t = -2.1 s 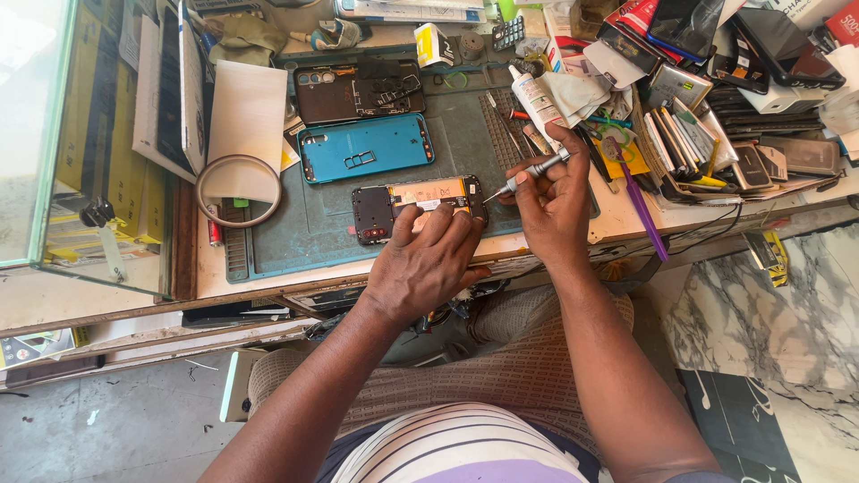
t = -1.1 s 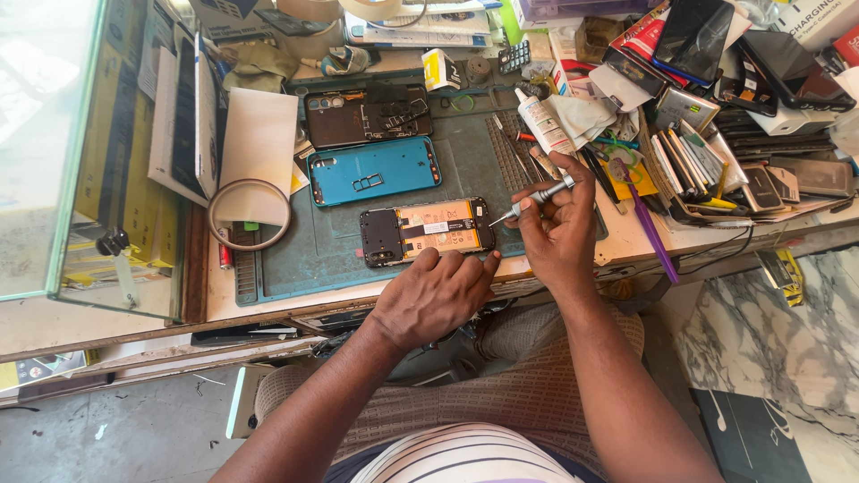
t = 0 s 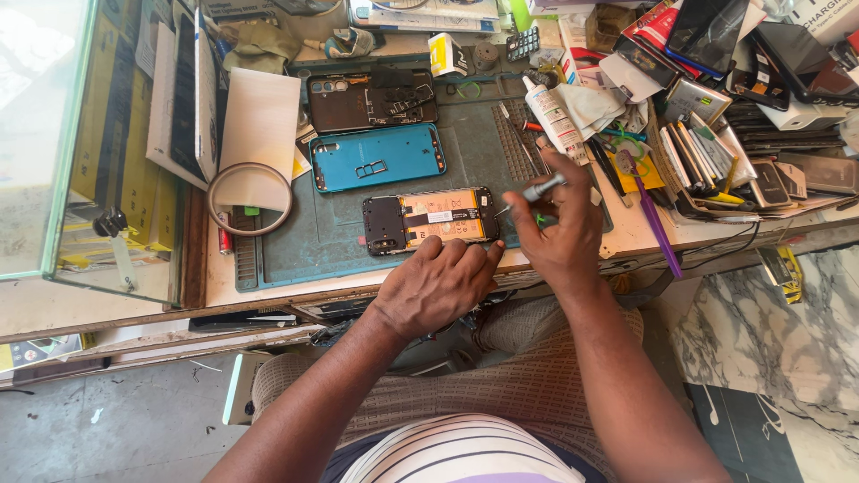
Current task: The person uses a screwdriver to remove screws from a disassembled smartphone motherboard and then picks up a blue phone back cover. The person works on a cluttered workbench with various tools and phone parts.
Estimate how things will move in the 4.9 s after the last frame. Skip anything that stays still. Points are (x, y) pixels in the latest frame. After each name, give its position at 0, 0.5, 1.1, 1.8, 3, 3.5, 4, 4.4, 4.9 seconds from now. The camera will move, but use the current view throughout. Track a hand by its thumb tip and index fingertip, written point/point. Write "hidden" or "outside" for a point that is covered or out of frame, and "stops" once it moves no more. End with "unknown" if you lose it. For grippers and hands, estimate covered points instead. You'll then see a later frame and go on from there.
silver precision screwdriver: (533, 193) (508, 186) (511, 192) (511, 195) (515, 179) (418, 109) (514, 140) (551, 211) (547, 213)
right hand: (511, 194)/(548, 151) (497, 201)/(503, 142) (497, 208)/(499, 153) (498, 210)/(497, 153) (494, 198)/(513, 134) (406, 131)/(413, 81) (495, 145)/(534, 93) (535, 211)/(578, 163) (531, 214)/(564, 168)

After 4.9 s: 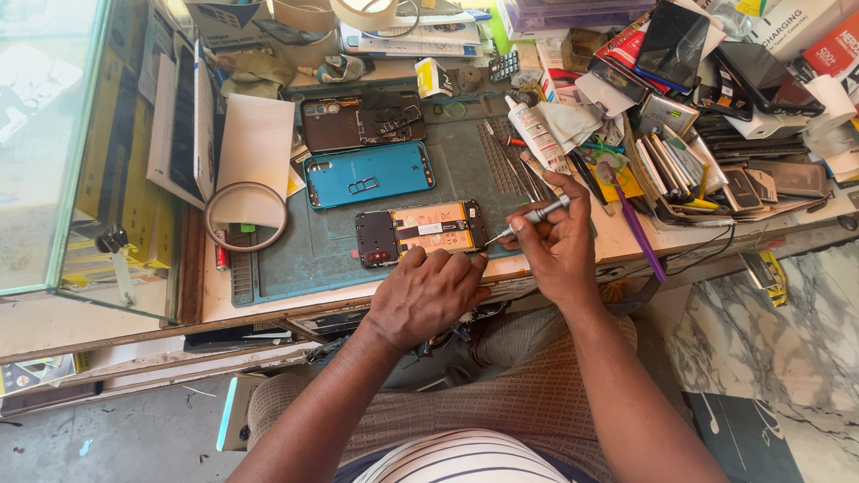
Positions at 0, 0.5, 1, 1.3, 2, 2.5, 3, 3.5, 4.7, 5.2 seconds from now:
silver precision screwdriver: (532, 219) (529, 223) (501, 226) (508, 225) (502, 223) (504, 222) (507, 225) (503, 222) (449, 135) (517, 191)
left hand: (480, 296)/(479, 256) (481, 296)/(479, 255) (482, 295)/(477, 257) (482, 294)/(478, 257) (483, 293)/(476, 257) (483, 295)/(478, 258) (484, 294)/(477, 257) (485, 295)/(478, 257) (484, 294)/(477, 257) (487, 296)/(466, 282)
right hand: (517, 220)/(545, 176) (514, 225)/(544, 179) (484, 240)/(486, 185) (490, 235)/(505, 180) (489, 238)/(492, 179) (488, 233)/(491, 180) (485, 236)/(500, 184) (491, 239)/(494, 178) (435, 149)/(452, 99) (498, 199)/(532, 146)

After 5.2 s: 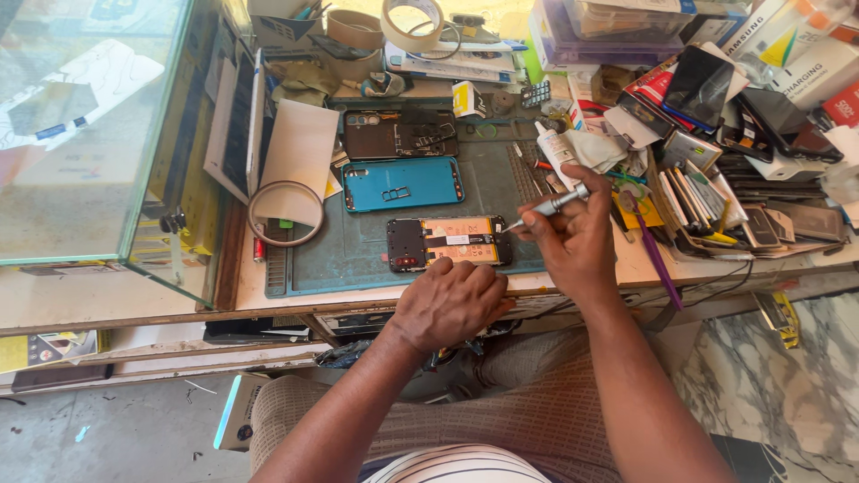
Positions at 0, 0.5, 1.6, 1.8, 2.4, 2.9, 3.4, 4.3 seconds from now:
silver precision screwdriver: (548, 208) (553, 232) (553, 247) (553, 247) (551, 252) (551, 253) (555, 249) (543, 205)
left hand: (510, 306)/(489, 291) (504, 305)/(494, 284) (503, 285)/(491, 266) (501, 284)/(494, 267) (498, 278)/(488, 273) (498, 279)/(482, 280) (505, 283)/(497, 252) (506, 294)/(496, 241)
right hand: (529, 213)/(565, 166) (535, 242)/(562, 198) (539, 251)/(571, 204) (537, 253)/(568, 206) (536, 262)/(569, 218) (538, 262)/(569, 221) (541, 257)/(574, 215) (526, 218)/(558, 178)

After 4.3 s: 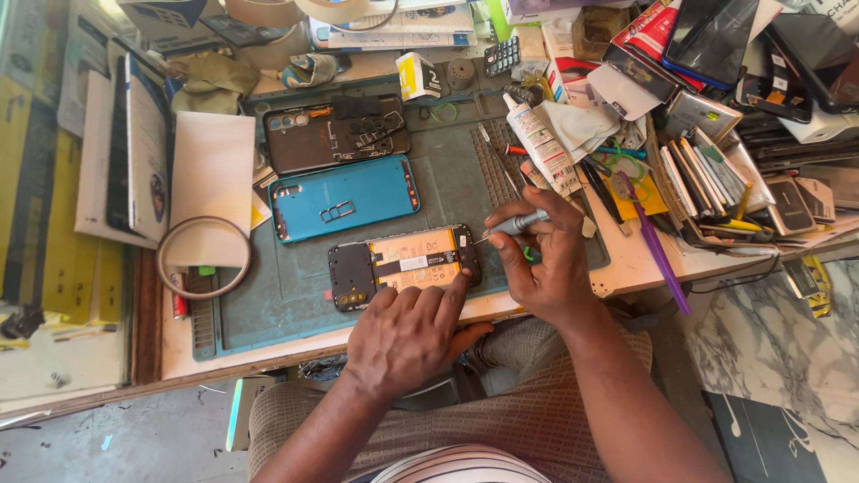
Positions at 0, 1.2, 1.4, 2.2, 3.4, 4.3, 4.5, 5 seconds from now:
silver precision screwdriver: (514, 225) (492, 229) (479, 235) (490, 229) (495, 228) (522, 257) (529, 255) (510, 205)
right hand: (496, 238)/(530, 193) (478, 243)/(498, 195) (483, 250)/(470, 206) (475, 240)/(477, 182) (474, 243)/(489, 183) (508, 266)/(536, 215) (515, 260)/(550, 210) (491, 205)/(532, 145)

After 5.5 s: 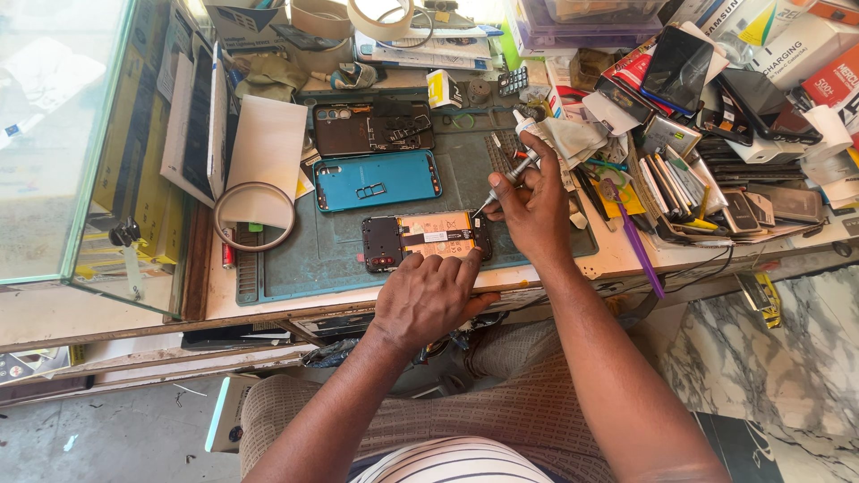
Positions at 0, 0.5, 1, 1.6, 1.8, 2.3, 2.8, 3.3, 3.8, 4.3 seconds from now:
silver precision screwdriver: (509, 180) (509, 180) (478, 192) (492, 185) (484, 186) (484, 189) (493, 188) (488, 188) (534, 218) (528, 219)
right hand: (493, 177)/(524, 135) (494, 178)/(525, 137) (470, 207)/(470, 153) (473, 199)/(488, 149) (471, 196)/(476, 144) (474, 201)/(476, 150) (478, 202)/(490, 149) (474, 205)/(488, 151) (517, 219)/(559, 171) (510, 223)/(546, 176)

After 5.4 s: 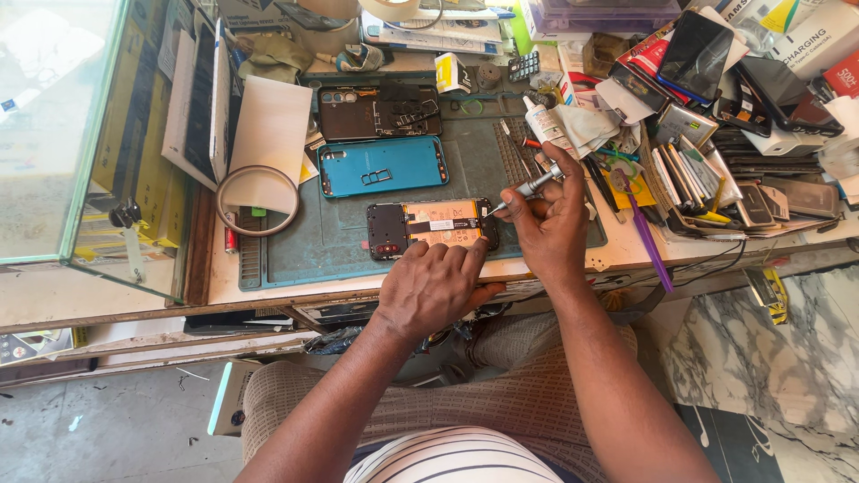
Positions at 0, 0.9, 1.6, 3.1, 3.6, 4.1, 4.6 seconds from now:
silver precision screwdriver: (528, 189) (512, 186) (504, 185) (464, 140) (483, 153) (431, 197) (455, 220)
left hand: (499, 291)/(478, 241) (497, 289)/(476, 241) (496, 289)/(474, 241) (497, 294)/(476, 246) (496, 298)/(479, 251) (375, 282)/(333, 250) (378, 287)/(338, 249)
right hand: (509, 193)/(549, 146) (491, 197)/(508, 146) (491, 195)/(499, 142) (449, 157)/(459, 108) (467, 161)/(498, 106) (416, 200)/(443, 162) (446, 225)/(482, 201)

